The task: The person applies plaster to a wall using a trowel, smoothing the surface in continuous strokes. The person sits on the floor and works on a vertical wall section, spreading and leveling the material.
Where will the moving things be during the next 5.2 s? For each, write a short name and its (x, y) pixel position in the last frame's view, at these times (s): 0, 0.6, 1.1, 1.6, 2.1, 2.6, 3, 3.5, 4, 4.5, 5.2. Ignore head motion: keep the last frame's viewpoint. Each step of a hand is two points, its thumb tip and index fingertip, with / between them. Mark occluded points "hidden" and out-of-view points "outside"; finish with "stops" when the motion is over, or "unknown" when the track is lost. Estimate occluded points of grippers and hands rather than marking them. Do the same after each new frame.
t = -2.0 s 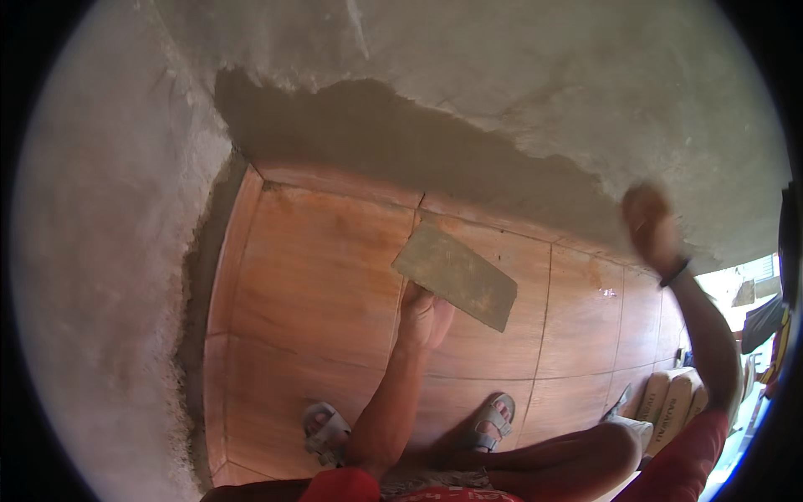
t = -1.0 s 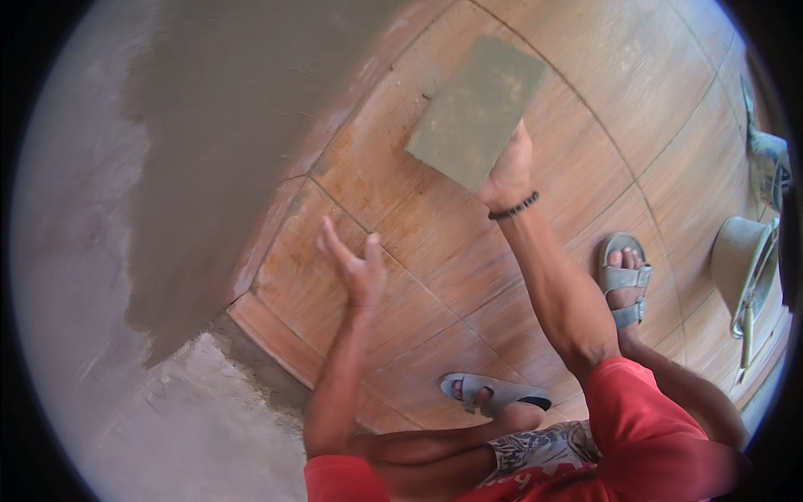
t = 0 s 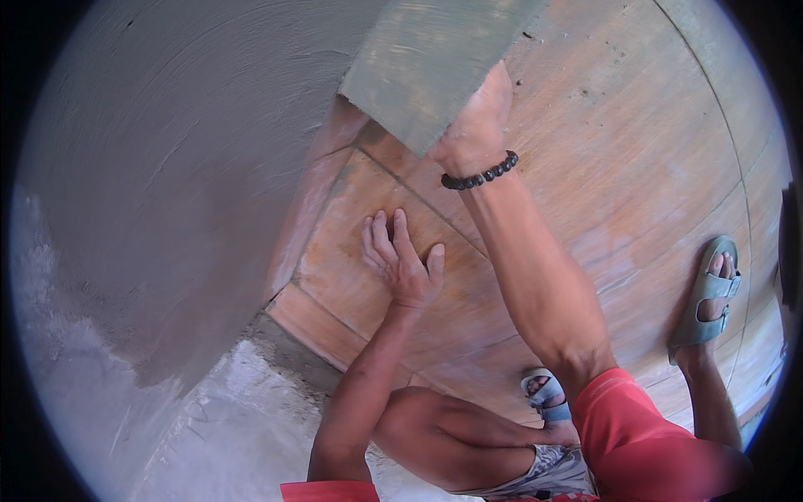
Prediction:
rectangular plastering trowel with wooden handle: (433, 63) (430, 67) (470, 42) (427, 42) (123, 120) (104, 171) (411, 140) (379, 106) (140, 346) (369, 163) (276, 180)
left hand: (443, 246)/(396, 212) (453, 240)/(408, 204) (439, 246)/(391, 213) (440, 246)/(393, 214) (430, 242)/(387, 214) (437, 244)/(393, 211) (446, 248)/(397, 210) (444, 246)/(405, 211) (440, 245)/(395, 212) (451, 236)/(393, 195) (437, 247)/(392, 216)
right hand: (467, 31)/(445, 22) (442, 69)/(421, 65) (507, 26)/(471, 19) (486, 6)/(431, 14) (197, 164)/(270, 112) (154, 261)/(188, 155) (441, 140)/(418, 108) (400, 111)/(384, 80) (194, 350)/(185, 286) (390, 174)/(372, 135) (268, 201)/(296, 174)

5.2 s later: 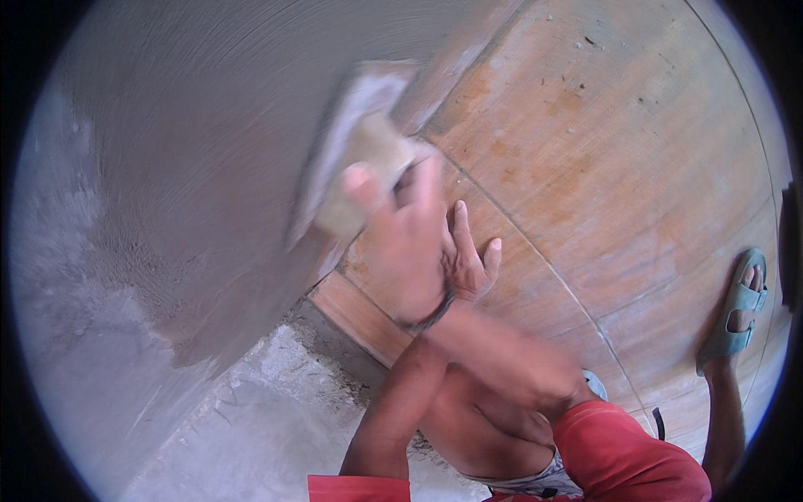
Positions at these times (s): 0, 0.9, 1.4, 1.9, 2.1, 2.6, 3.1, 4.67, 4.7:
rectangular plastering trowel with wooden handle: (354, 153) (516, 39) (75, 215) outside outside outside (516, 44) outside outside
right hand: (347, 173)/(373, 151) (558, 41)/(512, 12) (191, 296)/(230, 94) outside outside outside (555, 38)/(526, 20) outside outside

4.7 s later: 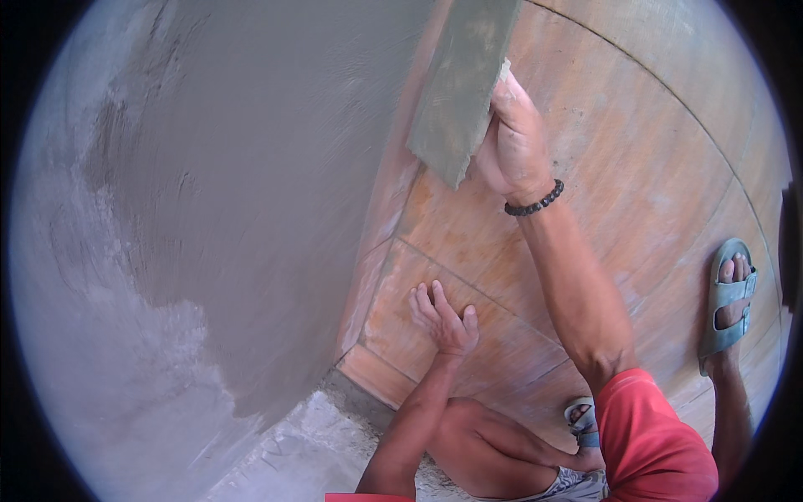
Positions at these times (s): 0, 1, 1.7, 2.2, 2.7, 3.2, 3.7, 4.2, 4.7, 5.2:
rectangular plastering trowel with wooden handle: (462, 85) (467, 138) (296, 340) (491, 7) (475, 9) (459, 43) (499, 28) outside outside (292, 248)
right hand: (492, 70)/(461, 51) (476, 137)/(462, 112) (320, 358)/(296, 285) outside outside (484, 25)/(451, 21) (535, 7)/outside outside outside (338, 278)/(330, 193)

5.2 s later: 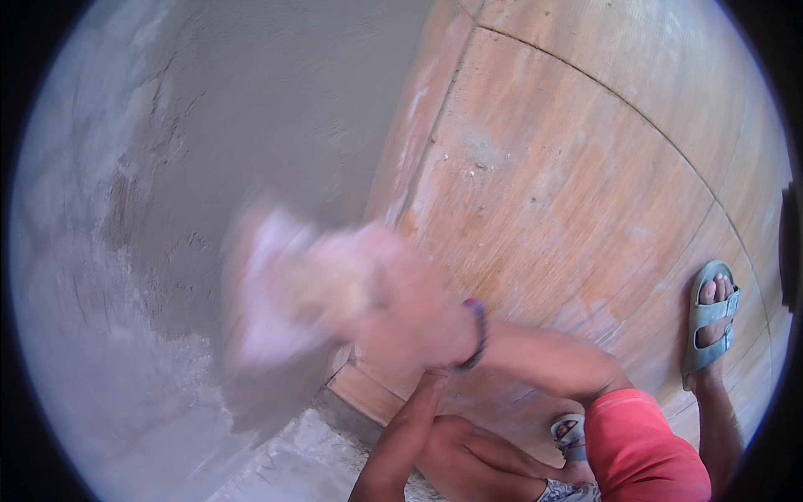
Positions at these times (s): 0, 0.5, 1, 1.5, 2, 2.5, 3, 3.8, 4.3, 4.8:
rectangular plastering trowel with wooden handle: (286, 289) (356, 120) (460, 211) (240, 238) (384, 132) (403, 286) (220, 374) (253, 344) (199, 405) (383, 108)
right hand: (327, 315)/(319, 239) (352, 125)/(382, 71) (496, 220)/(451, 187) (263, 295)/(292, 234) (372, 144)/(397, 96) (404, 307)/(400, 270) (252, 403)/(247, 360) (289, 379)/(289, 317) (246, 397)/(222, 355) (373, 104)/(398, 53)

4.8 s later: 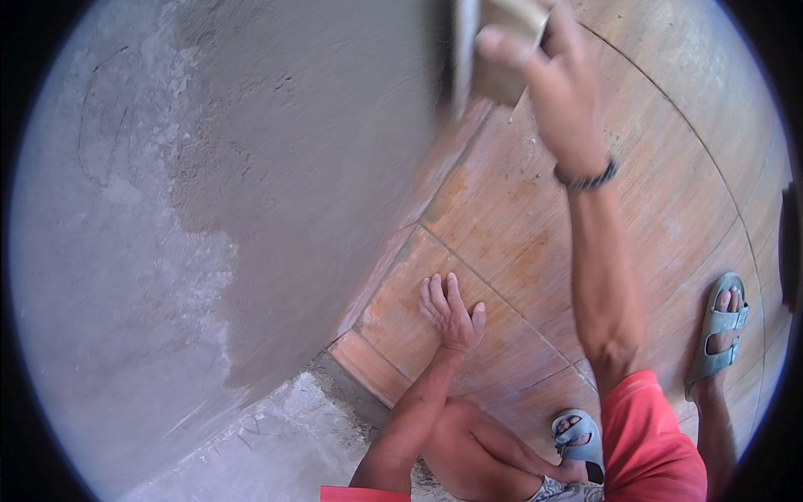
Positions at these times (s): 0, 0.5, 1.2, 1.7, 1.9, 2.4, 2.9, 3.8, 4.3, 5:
rectangular plastering trowel with wooden handle: (483, 48) (425, 303) (629, 86) (596, 19) (574, 27) (550, 67) (554, 56) outside outside outside
left hand: (482, 303)/(450, 275) (471, 307)/(445, 279) (592, 152)/(559, 113) (596, 165)/(555, 128) (587, 167)/(545, 128) (589, 174)/(542, 141) (588, 175)/(536, 147) (598, 163)/(553, 130) (585, 168)/(555, 131) (598, 164)/(552, 131)
right hand: (483, 36)/(501, 7) (432, 319)/(421, 277) (649, 86)/(622, 56) (615, 15)/(596, 4) (596, 22)/(579, 12) (575, 54)/(546, 46) (580, 43)/(546, 36) outside outside outside

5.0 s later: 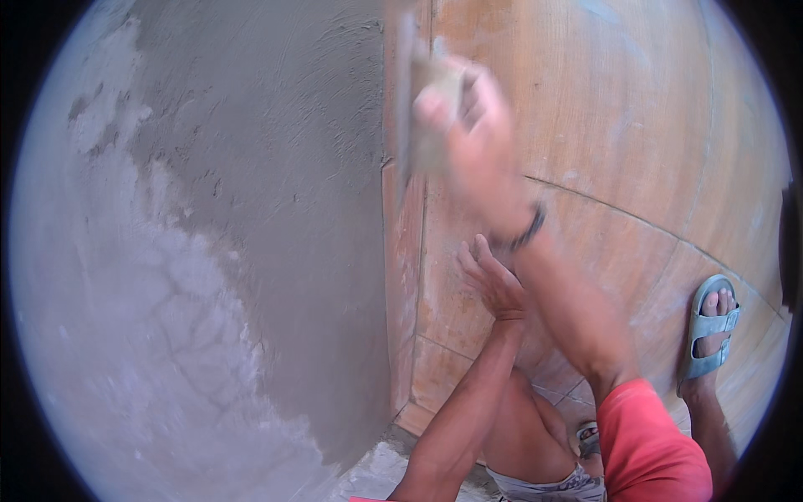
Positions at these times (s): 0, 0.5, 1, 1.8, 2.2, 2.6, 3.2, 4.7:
rectangular plastering trowel with wooden handle: (417, 110) (257, 267) (430, 124) (410, 158) (447, 130) (371, 139) (410, 113) (450, 57)
right hand: (421, 98)/(431, 72) (308, 305)/(296, 238) (453, 107)/(432, 96) (420, 155)/(415, 141) (468, 118)/(446, 103) (350, 157)/(377, 121) (420, 108)/(426, 82) (460, 39)/(445, 32)

